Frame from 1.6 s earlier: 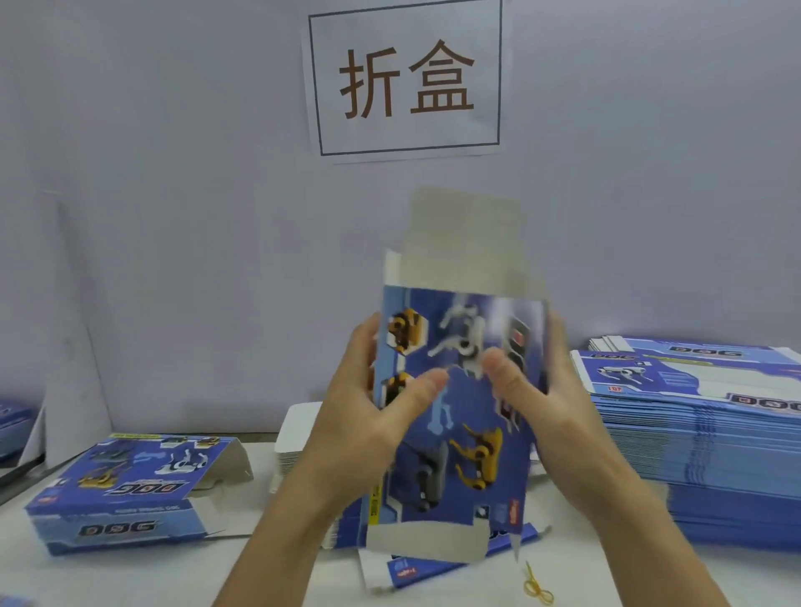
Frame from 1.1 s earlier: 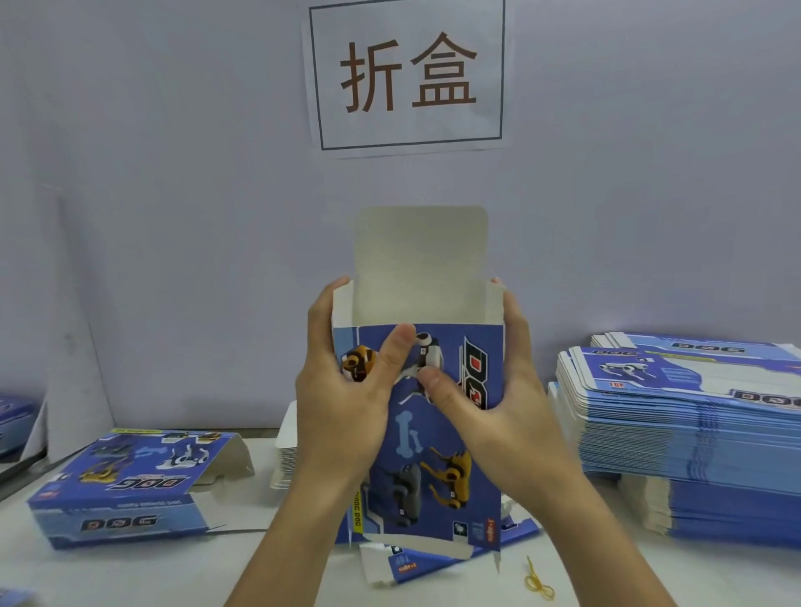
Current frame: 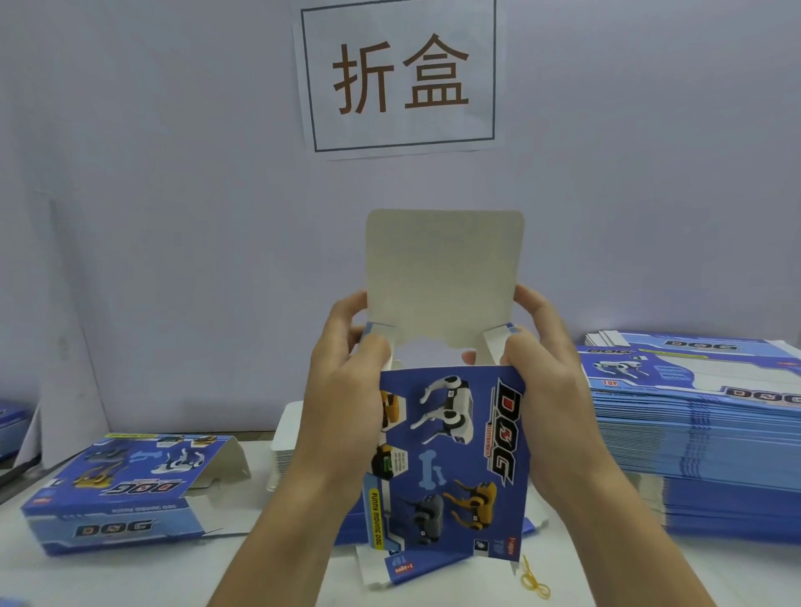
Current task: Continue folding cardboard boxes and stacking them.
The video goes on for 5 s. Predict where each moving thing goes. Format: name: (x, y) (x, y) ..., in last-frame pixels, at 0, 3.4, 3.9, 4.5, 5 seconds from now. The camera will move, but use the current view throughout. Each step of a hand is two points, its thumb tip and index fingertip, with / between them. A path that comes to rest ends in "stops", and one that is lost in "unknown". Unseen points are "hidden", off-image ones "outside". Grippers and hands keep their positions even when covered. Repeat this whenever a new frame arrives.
blue robot dog cardboard box: (448, 451) (478, 473) (467, 397) (439, 434) (450, 453)
left hand: (382, 333)/(394, 282) (448, 392)/(439, 350) (397, 302)/(377, 262) (358, 320)/(360, 349) (386, 333)/(402, 296)
right hand: (497, 342)/(491, 283) (529, 345)/(525, 340) (536, 279)/(495, 238) (488, 305)/(479, 341) (499, 334)/(480, 319)

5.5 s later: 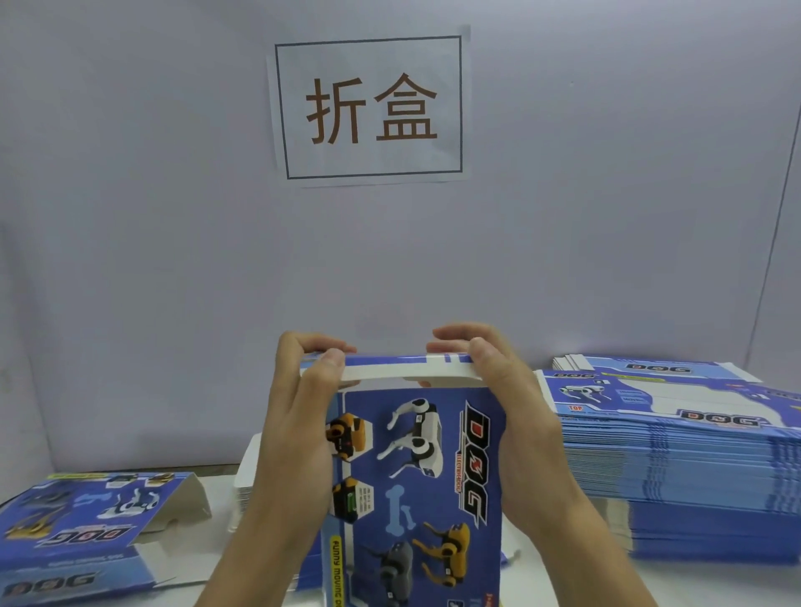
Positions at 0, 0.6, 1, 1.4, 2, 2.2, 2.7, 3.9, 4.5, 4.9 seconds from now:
left hand: (335, 359)/(353, 352) (352, 353)/(357, 353) (335, 362)/(346, 344) (351, 368)/(352, 346) (341, 378)/(353, 355) (343, 385)/(351, 355) (363, 376)/(367, 369) (382, 380)/(403, 371) (378, 377)/(404, 387) (395, 408)/(387, 380)
right hand: (469, 347)/(435, 348) (473, 347)/(442, 353) (472, 336)/(443, 352) (469, 358)/(443, 362) (437, 361)/(437, 365) (440, 360)/(438, 363) (446, 366)/(451, 371) (455, 381)/(463, 386) (450, 397)/(460, 402) (452, 389)/(440, 369)

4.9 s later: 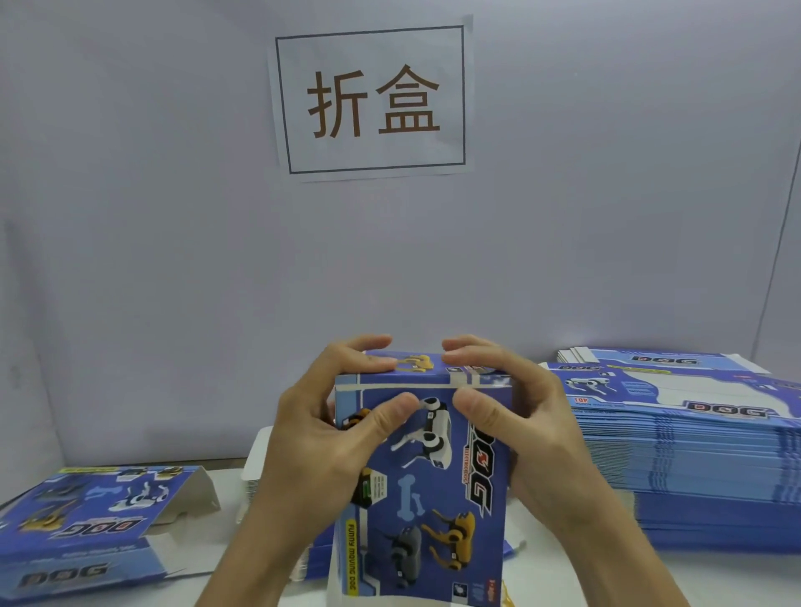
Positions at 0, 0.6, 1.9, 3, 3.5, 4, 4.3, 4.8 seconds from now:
blue robot dog cardboard box: (419, 482) (430, 483) (455, 364) (409, 492) (404, 506) (395, 509) (428, 478) (392, 531)
left hand: (401, 400)/(392, 373) (417, 408)/(417, 379) (386, 379)/(363, 365) (359, 370)/(387, 398) (335, 376)/(362, 370) (300, 376)/(339, 371) (325, 351)/(353, 348) (377, 433)/(370, 414)
right hand: (457, 381)/(445, 361) (450, 391)/(448, 383) (489, 353)/(541, 313) (478, 347)/(451, 389) (454, 385)/(440, 379) (440, 381)/(429, 345) (474, 351)/(455, 355) (448, 404)/(426, 414)

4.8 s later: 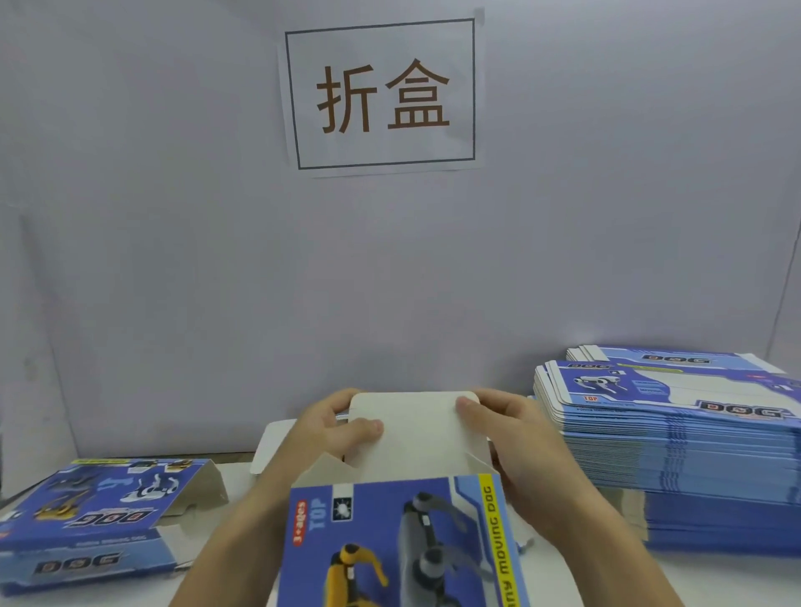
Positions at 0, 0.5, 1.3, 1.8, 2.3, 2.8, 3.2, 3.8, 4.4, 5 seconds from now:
blue robot dog cardboard box: (403, 526) (404, 531) (427, 497) (10, 481) stops
blue robot dog cardboard box: (391, 462) (391, 462) (391, 462) (391, 462) (381, 459) (368, 392) (427, 381) (370, 357) (402, 370) (465, 364)
left hand: (385, 428)/(379, 410) (385, 419)/(388, 391) (412, 480)/(429, 443) (393, 502)/(368, 443) (377, 492)/(375, 458) (342, 403)/(351, 401) (403, 407)/(427, 394) (421, 437)/(386, 339) (378, 410)/(329, 358) (402, 417)/(409, 344)
right hand: (457, 400)/(435, 410) (447, 418)/(437, 400) (550, 395)/(538, 360) (524, 414)/(505, 384) (493, 434)/(465, 421) (456, 443)/(437, 426) (416, 449)/(416, 373) (445, 434)/(405, 362) (436, 429)/(462, 307) (482, 369)/(465, 345)

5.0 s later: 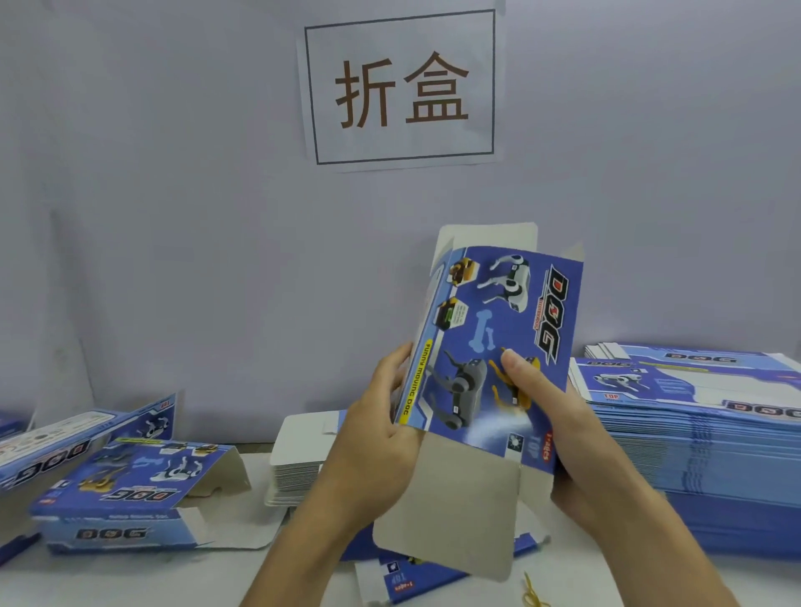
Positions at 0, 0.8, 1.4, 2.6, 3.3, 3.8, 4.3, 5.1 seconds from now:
blue robot dog cardboard box: (491, 357) (422, 385) (417, 446) (447, 466) (475, 443) (465, 477) (459, 500) (481, 520)
left hand: (421, 411)/(428, 338) (390, 354)/(365, 309) (409, 346)/(358, 300) (368, 342)/(377, 357) (350, 307)/(368, 290) (371, 339)/(408, 370) (372, 397)/(385, 393) (410, 406)/(416, 408)
right hand: (503, 363)/(484, 340) (437, 382)/(486, 311) (429, 369)/(477, 283) (507, 352)/(487, 361) (501, 346)/(540, 259) unknown

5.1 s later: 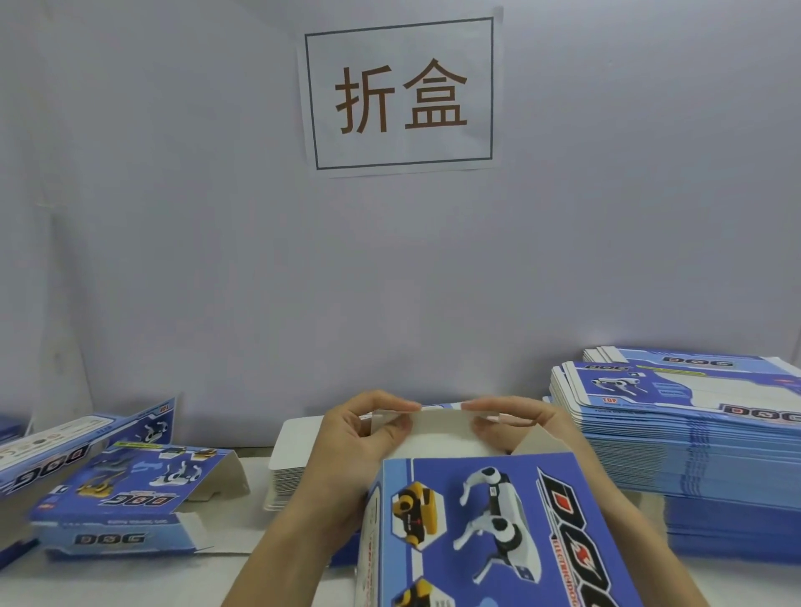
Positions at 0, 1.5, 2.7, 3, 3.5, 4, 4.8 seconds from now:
blue robot dog cardboard box: (482, 526) (452, 466) (445, 462) (452, 464) (443, 462) (449, 467) (463, 471)
left hand: (410, 411)/(415, 413) (371, 346)/(357, 287) (377, 347)/(389, 316) (394, 346)/(400, 328) (377, 360)/(385, 325) (388, 349)/(416, 349) (426, 384)/(431, 359)
right hand: (467, 432)/(462, 419) (513, 355)/(504, 295) (504, 336)/(475, 321) (517, 344)/(485, 333) (495, 332)/(475, 334) (513, 355)/(489, 356) (491, 379)/(484, 362)

